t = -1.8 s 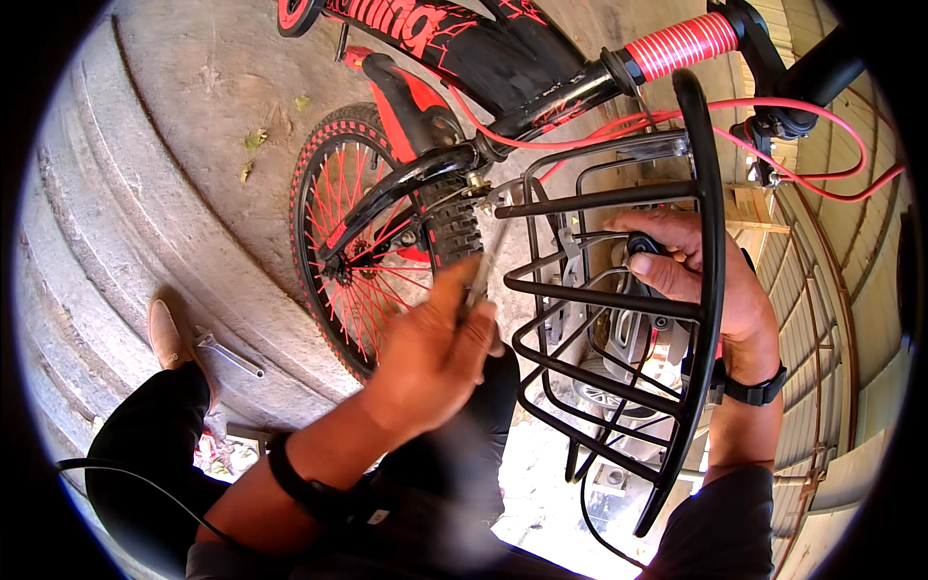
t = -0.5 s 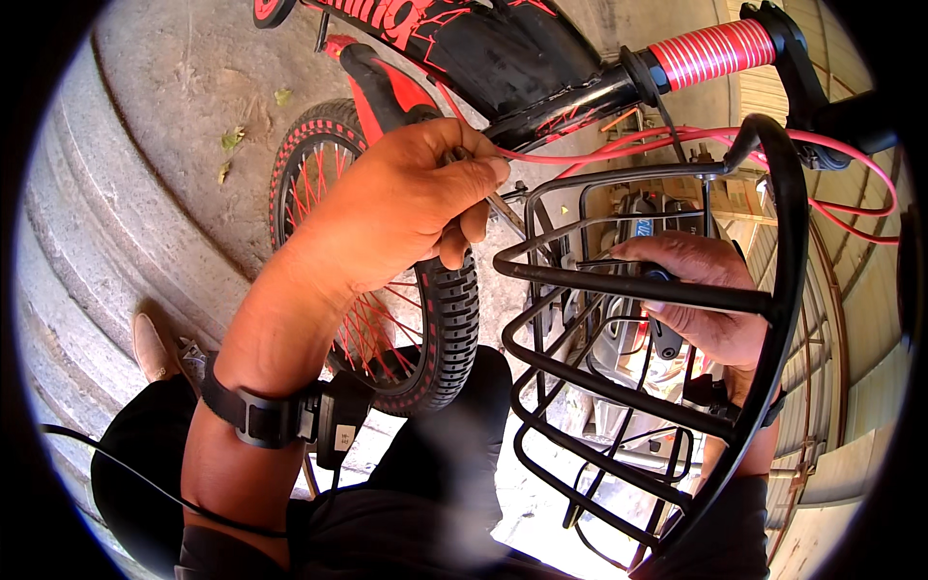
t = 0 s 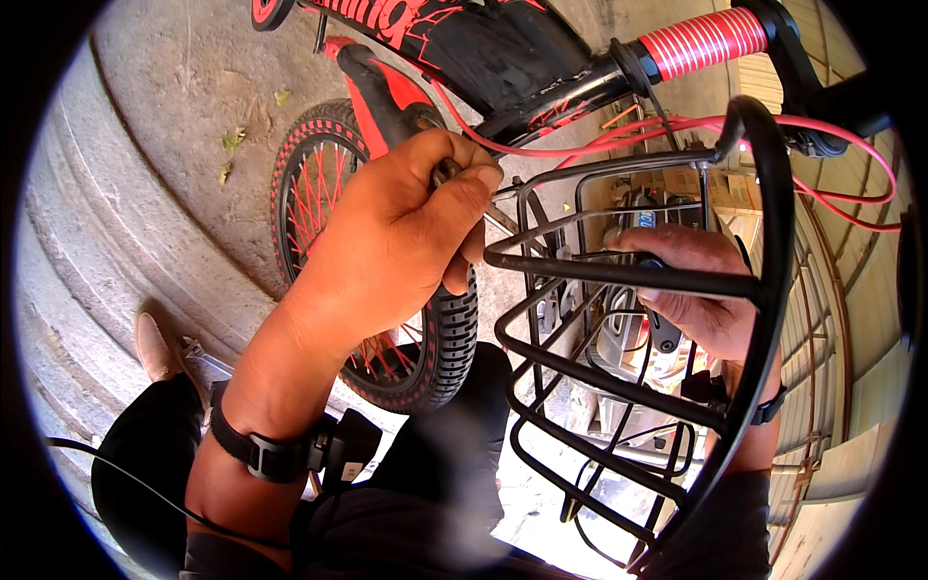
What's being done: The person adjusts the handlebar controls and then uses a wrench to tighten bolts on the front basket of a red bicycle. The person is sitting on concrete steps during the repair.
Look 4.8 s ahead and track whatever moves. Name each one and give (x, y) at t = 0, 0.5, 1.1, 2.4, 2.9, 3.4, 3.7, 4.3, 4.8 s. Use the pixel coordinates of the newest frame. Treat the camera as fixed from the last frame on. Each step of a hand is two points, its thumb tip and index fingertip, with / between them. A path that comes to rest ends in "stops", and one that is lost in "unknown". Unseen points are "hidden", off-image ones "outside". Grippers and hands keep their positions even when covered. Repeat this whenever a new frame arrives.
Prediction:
red and black bicycle with basket: (493, 138) (494, 149) (501, 158) (632, 260) (632, 260) (635, 257) (639, 262) (628, 258) (594, 274)
small silver open-end wrench: (486, 207) (474, 259) (472, 322) (359, 554) (391, 541) (239, 576) (207, 552) (190, 510) (188, 508)
black folding hex key multi-tool: (657, 300) (634, 264) (638, 287) (634, 556) (452, 576) (292, 571) (266, 552) (246, 523) (243, 521)
left hand: (487, 171)/(488, 192) (454, 251)/(453, 275) (481, 356)/(474, 366) (408, 566)/(409, 538) (439, 568)/(415, 538) outside/(296, 546) (316, 574)/(264, 524) (294, 543)/(252, 497) (291, 536)/(258, 513)
right hand: (640, 294)/(629, 243) (629, 277)/(614, 236) (620, 271)/(606, 236) (605, 576)/(650, 547) outside/(560, 552) (611, 457)/(638, 423) (612, 462)/(640, 431) (601, 465)/(632, 429) (649, 410)/(675, 387)

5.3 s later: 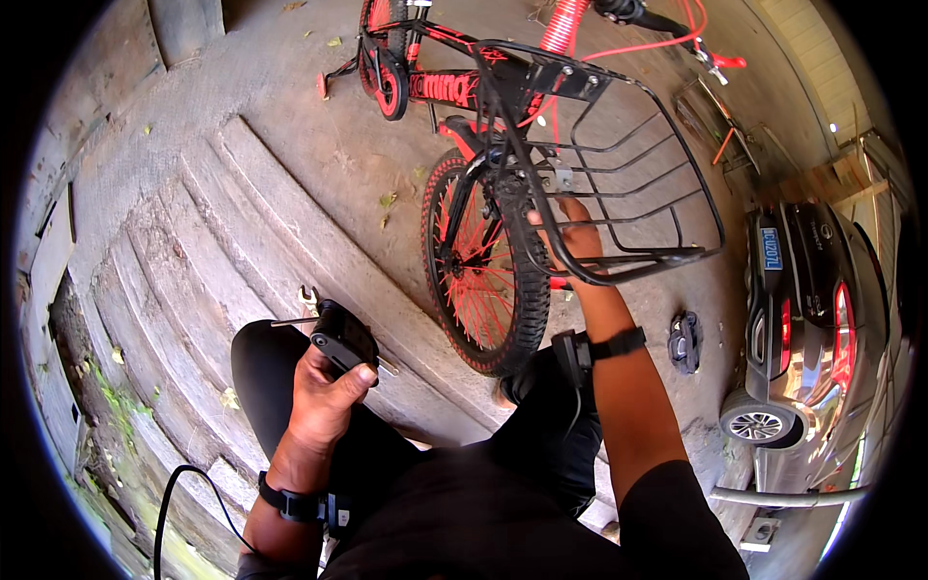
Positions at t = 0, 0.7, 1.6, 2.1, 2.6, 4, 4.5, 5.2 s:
red and black bicycle with basket: (508, 138) (517, 146) (513, 139) (513, 138) (508, 141) (473, 135) (475, 138) (479, 145)
black folding hex key multi-tool: (345, 338) (330, 333) (331, 335) (337, 333) (340, 333) (394, 310) (392, 302) (400, 316)
left hand: (371, 370)/(361, 353) (358, 367)/(350, 351) (358, 365)/(351, 349) (364, 361)/(355, 349) (366, 360)/(357, 348) (403, 321)/(398, 318) (407, 313)/(405, 322) (417, 322)/(412, 316)
right hand: (533, 217)/(553, 197) (504, 210)/(527, 199) (511, 243)/(524, 230) (512, 245)/(529, 227) (508, 249)/(523, 233) (506, 237)/(501, 205) (513, 226)/(498, 222) (511, 234)/(498, 214)

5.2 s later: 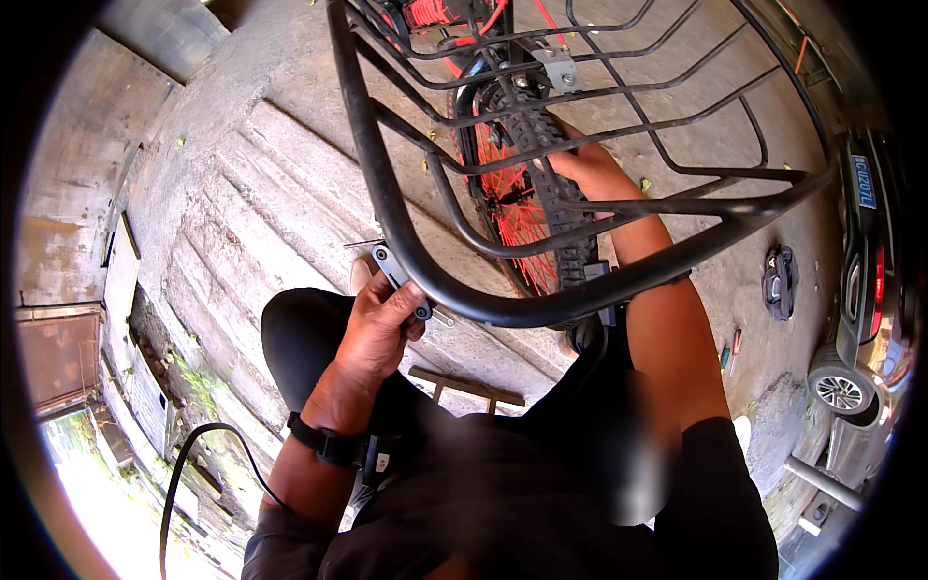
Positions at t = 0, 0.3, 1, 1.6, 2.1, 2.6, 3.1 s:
small silver open-end wrench: hidden (380, 229) (386, 228) (357, 242) (343, 244) (369, 241) (367, 240)
black folding hex key multi-tool: (402, 280) (406, 273) (410, 274) (388, 288) (376, 291) (399, 285) (398, 281)
left hand: (418, 286)/(421, 277) (420, 285)/(422, 275) (426, 285)/(426, 279) (403, 295)/(408, 296) (388, 297)/(397, 296) (411, 290)/(414, 290) (412, 288)/(412, 288)
right hand: (540, 161)/(528, 137) (540, 161)/(529, 138) (543, 177)/(541, 172) (554, 204)/(563, 176) (559, 201)/(567, 177) (542, 198)/(555, 175) (545, 211)/(578, 200)

